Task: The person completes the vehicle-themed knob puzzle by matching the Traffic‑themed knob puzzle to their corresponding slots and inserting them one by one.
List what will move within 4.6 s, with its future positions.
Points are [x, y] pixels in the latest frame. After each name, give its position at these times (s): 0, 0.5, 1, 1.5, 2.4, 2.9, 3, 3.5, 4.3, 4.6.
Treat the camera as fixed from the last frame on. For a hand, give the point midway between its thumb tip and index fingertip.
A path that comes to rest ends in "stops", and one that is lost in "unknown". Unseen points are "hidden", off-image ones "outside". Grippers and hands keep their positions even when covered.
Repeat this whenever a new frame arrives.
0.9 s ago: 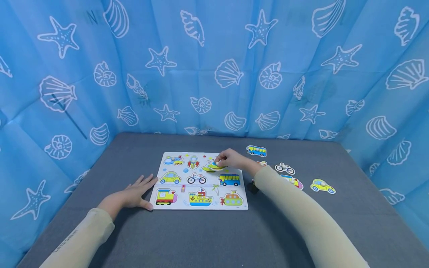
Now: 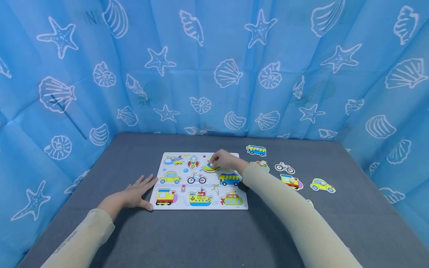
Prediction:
right hand: [215, 166] [214, 166] [214, 166] [214, 167] [251, 158] [263, 169] [265, 172] [271, 181] [270, 185] [271, 185]

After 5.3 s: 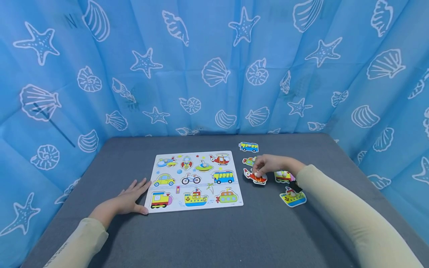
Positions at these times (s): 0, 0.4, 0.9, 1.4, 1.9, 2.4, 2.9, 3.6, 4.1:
red helicopter puzzle piece: [256, 176] [249, 171] [240, 167] [230, 162] [225, 161] [221, 160] stops
right hand: [259, 175] [251, 169] [243, 164] [234, 161] [228, 158] [225, 158] stops

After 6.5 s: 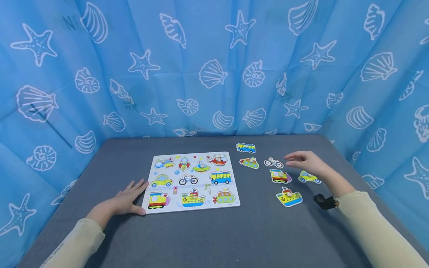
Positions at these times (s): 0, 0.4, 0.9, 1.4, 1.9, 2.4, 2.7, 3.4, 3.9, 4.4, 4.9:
yellow car puzzle piece: [309, 178] [309, 178] [309, 178] [309, 178] [309, 177] [309, 177] [309, 177] [307, 173] [290, 173] [275, 172] [257, 171]
right hand: [289, 162] [304, 167] [313, 171] [315, 174] [314, 176] [312, 177] [313, 178] [311, 172] [294, 171] [278, 171] [261, 171]

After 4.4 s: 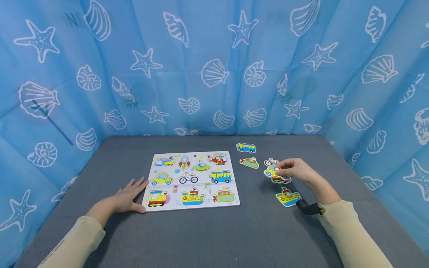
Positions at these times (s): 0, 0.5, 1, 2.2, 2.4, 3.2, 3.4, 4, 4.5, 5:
yellow car puzzle piece: [276, 172] [257, 171] [244, 170] [212, 168] [207, 168] [186, 170] [181, 172] [168, 175] [161, 178] [160, 179]
right hand: [278, 171] [261, 171] [249, 169] [217, 167] [212, 167] [190, 168] [185, 170] [173, 172] [165, 176] [164, 178]

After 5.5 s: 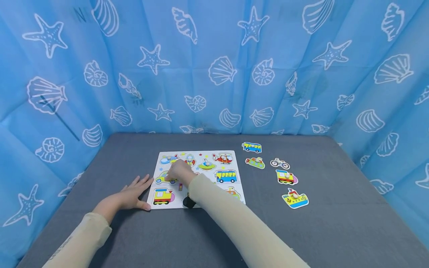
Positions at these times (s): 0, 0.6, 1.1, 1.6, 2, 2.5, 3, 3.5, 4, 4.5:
right hand: [172, 176] [172, 177] [175, 177] [196, 168] [221, 161] [244, 158] [259, 157] [271, 156] [280, 157] [283, 160]

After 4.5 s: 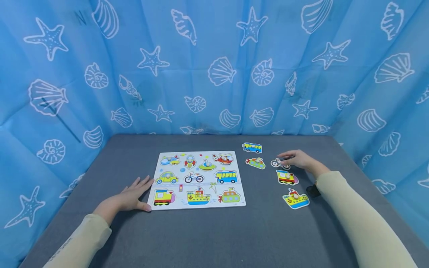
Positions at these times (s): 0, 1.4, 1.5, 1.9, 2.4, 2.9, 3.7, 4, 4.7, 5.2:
bicycle puzzle piece: [280, 164] [281, 162] [281, 161] [280, 162] [276, 164] [266, 164] [247, 168] [238, 170] [221, 174] [211, 173]
right hand: [283, 160] [283, 159] [283, 159] [281, 159] [277, 162] [267, 163] [248, 166] [240, 168] [223, 172] [213, 172]

